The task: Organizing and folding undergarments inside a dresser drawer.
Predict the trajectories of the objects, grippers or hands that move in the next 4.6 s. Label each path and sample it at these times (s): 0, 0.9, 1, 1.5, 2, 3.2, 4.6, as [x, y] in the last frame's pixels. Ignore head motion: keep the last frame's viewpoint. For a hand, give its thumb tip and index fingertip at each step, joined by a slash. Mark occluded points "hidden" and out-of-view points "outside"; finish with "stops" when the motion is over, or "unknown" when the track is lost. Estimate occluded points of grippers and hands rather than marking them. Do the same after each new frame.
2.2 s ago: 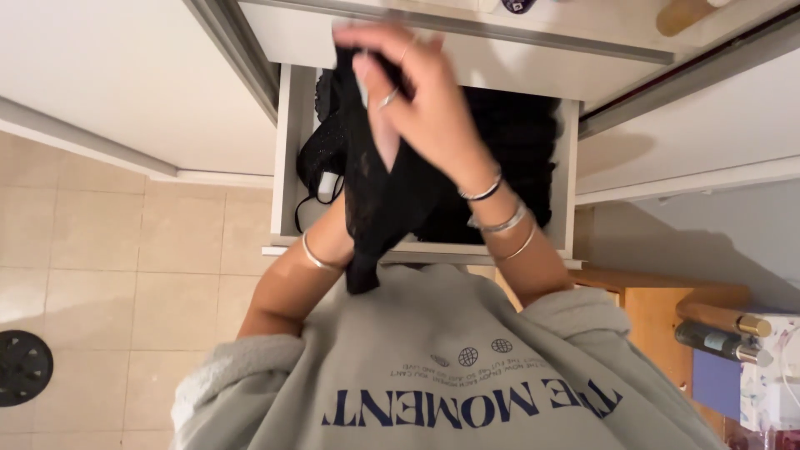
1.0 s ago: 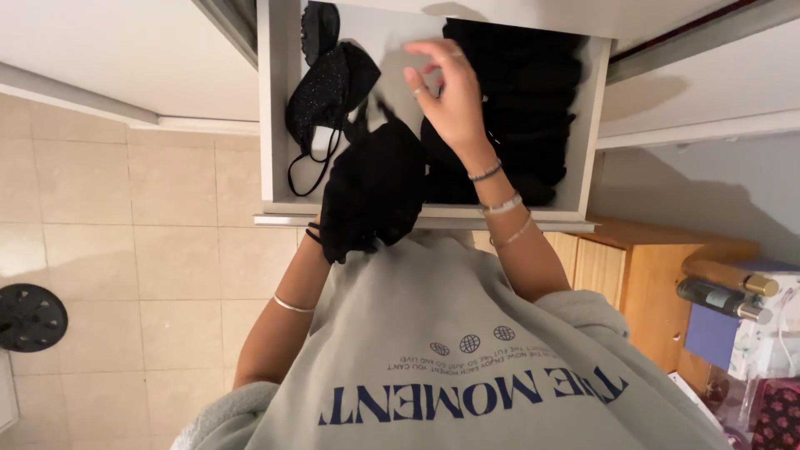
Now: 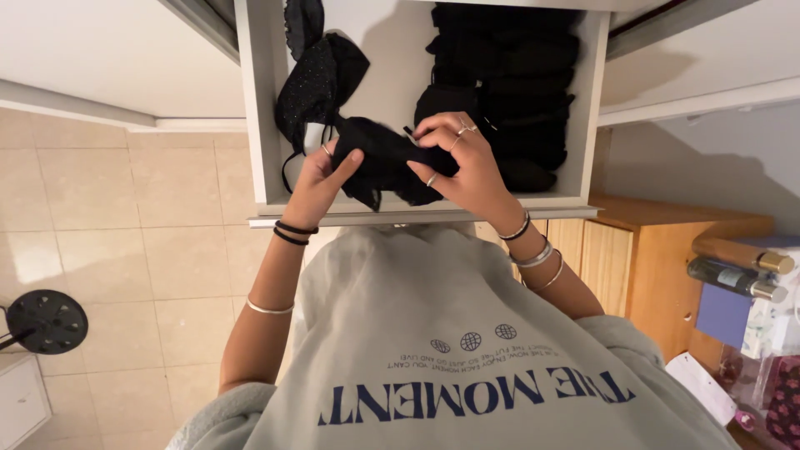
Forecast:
plain black bra: [388, 162] [387, 187] [387, 190] [400, 194] [400, 157] [444, 179] [452, 160]
left hand: [352, 152]/[365, 148] [386, 168]/[385, 144] [392, 185]/[388, 145] [399, 201]/[409, 152] [388, 144]/[416, 147] [436, 157]/[446, 138] [446, 145]/[448, 97]
right hand: [411, 165]/[423, 146] [388, 191]/[386, 149] [390, 195]/[383, 171] [402, 193]/[416, 185] [424, 180]/[413, 143] [484, 186]/[452, 163] [470, 171]/[455, 130]

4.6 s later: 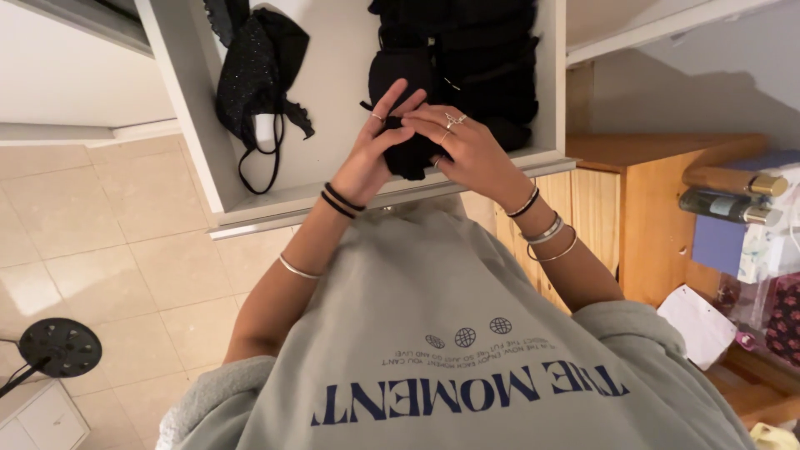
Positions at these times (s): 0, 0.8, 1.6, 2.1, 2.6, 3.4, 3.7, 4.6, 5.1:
plain black bra: [412, 150] [489, 145] [492, 127] [482, 132] [489, 134] [421, 155] [419, 157] [407, 185] [407, 185]
black sparkly lace bra: [260, 69] [260, 69] [260, 69] [260, 69] [260, 69] hidden hidden [285, 99] [311, 128]
left hand: [403, 135]/[399, 79] [479, 166]/[479, 154] [486, 149]/[484, 128] [406, 163]/[422, 127] [410, 157]/[431, 149] [407, 173]/[411, 147] [401, 160]/[408, 135] [284, 130]/[276, 100] [263, 130]/[273, 143]
right hand: [434, 158]/[410, 118] [497, 164]/[493, 138] [508, 138]/[501, 113] [499, 150]/[494, 122] [500, 158]/[500, 126] [427, 169]/[428, 156] [437, 160]/[429, 147] [450, 138]/[447, 110] [342, 123]/[340, 104]

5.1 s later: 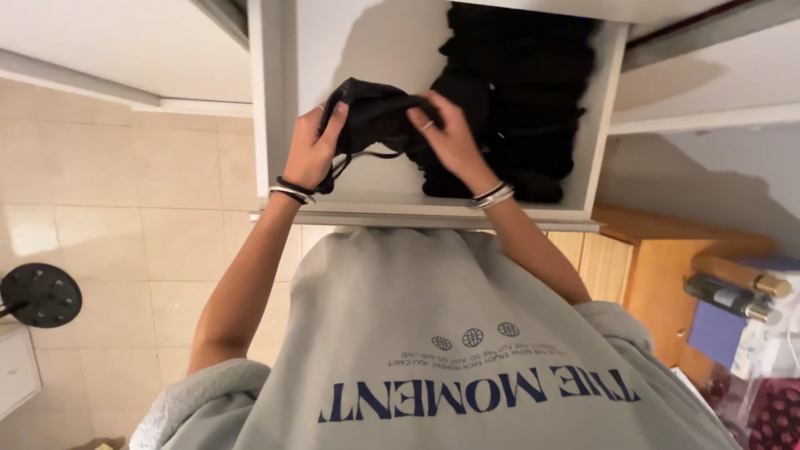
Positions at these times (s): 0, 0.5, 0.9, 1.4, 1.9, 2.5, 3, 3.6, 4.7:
black sparkly lace bra: [378, 117] [370, 119] [367, 105] [411, 133] [413, 138] [458, 196] [470, 203] [462, 174] [414, 143]
left hand: [339, 108]/[340, 123] [324, 101]/[334, 103] [272, 65]/[313, 79] [366, 149]/[337, 133] [367, 128]/[368, 120] [404, 163]/[400, 145] [425, 185]/[432, 179] [368, 166]/[385, 144] [231, 117]/[245, 95]
right hand: [407, 118]/[408, 103] [432, 125]/[433, 107] [460, 86]/[453, 72] [463, 102]/[468, 103] [446, 142]/[445, 139] [484, 157]/[463, 168] [492, 156]/[471, 174] [562, 133]/[538, 129] [563, 147]/[543, 127]

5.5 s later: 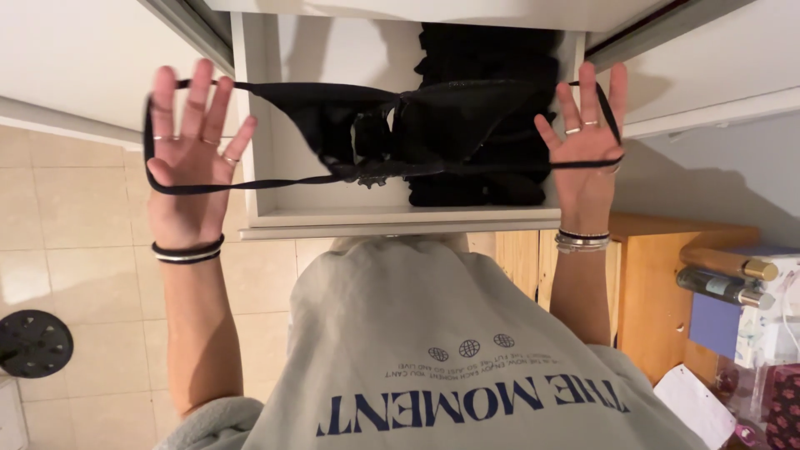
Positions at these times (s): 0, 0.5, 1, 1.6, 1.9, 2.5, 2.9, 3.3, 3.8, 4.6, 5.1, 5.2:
black sparkly lace bra: [400, 127] [405, 160] [400, 201] [404, 160] [407, 192] [425, 232] [453, 202] [440, 232] [431, 256] [407, 208] [358, 140] [379, 138]
left hand: [149, 162]/[171, 78] [182, 95]/[193, 87] [327, 165]/[386, 171] [375, 156]/[395, 146] [398, 176]/[410, 173] [418, 261]/[406, 216] [407, 224]/[408, 219] [411, 251]/[403, 251] [399, 307]/[382, 299] [394, 228]/[401, 215] [350, 156]/[340, 156] [364, 160]/[359, 155]
right hand: [622, 148]/[620, 74] [665, 114]/[650, 81] [466, 157]/[433, 157] [456, 187]/[414, 187] [429, 201]/[432, 183] [443, 246]/[433, 229] [469, 220]/[467, 197] [464, 247]/[450, 233] [441, 312]/[437, 255] [428, 215]/[409, 197] [457, 207]/[452, 202] [456, 207]/[452, 205]

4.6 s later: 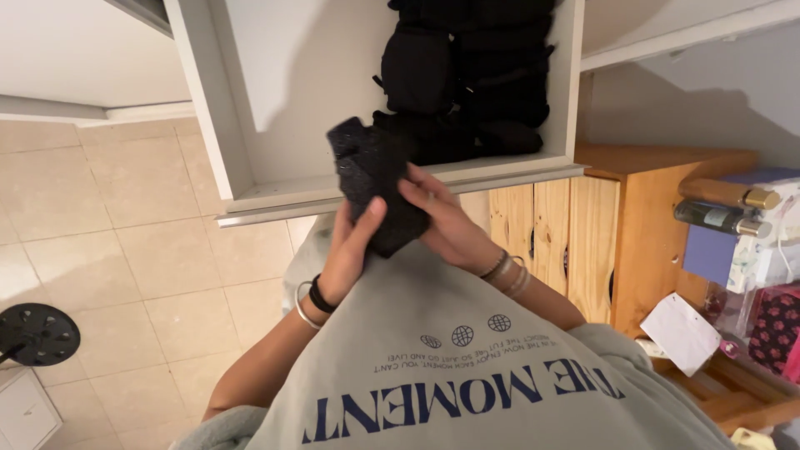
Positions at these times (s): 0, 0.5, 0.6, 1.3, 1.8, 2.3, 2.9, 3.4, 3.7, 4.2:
black sparkly lace bra: [379, 185] [313, 103] [342, 93] [436, 130] [435, 126] [430, 131] [436, 123] [449, 132] stops
left hand: [373, 199]/[381, 180] [314, 117]/[303, 117] [334, 117]/[327, 112] [437, 156]/[442, 148] [407, 122]/[409, 107] [397, 55]/[387, 28] [420, 69]/[387, 37] [427, 153]/[412, 143] [427, 155]/[427, 146] [362, 89]/[358, 81]
right hand: [410, 180]/[387, 159] [447, 158]/[442, 152] [447, 156]/[443, 153] [436, 120]/[438, 139] [446, 144]/[443, 135] [438, 152]/[439, 147] [439, 148]/[438, 140] [515, 140]/[496, 123] [517, 136]/[494, 129] [536, 105]/[530, 77]

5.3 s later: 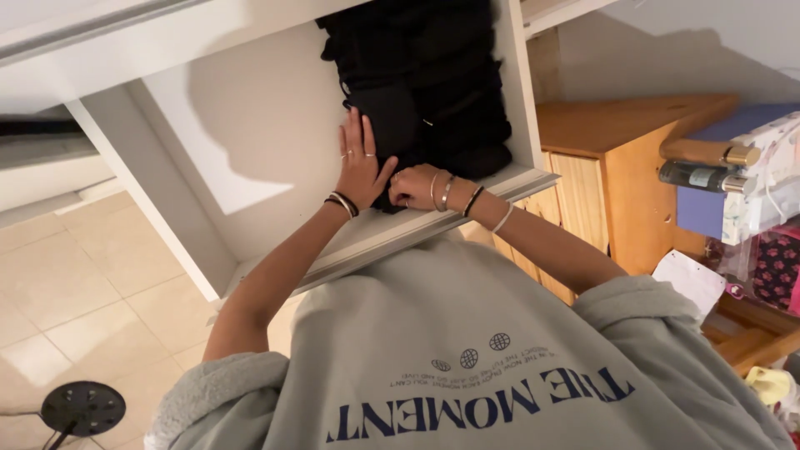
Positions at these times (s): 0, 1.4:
left hand: [395, 157]/[363, 115] [310, 112]/[303, 98]
right hand: [401, 204]/[399, 204] [495, 161]/[503, 149]

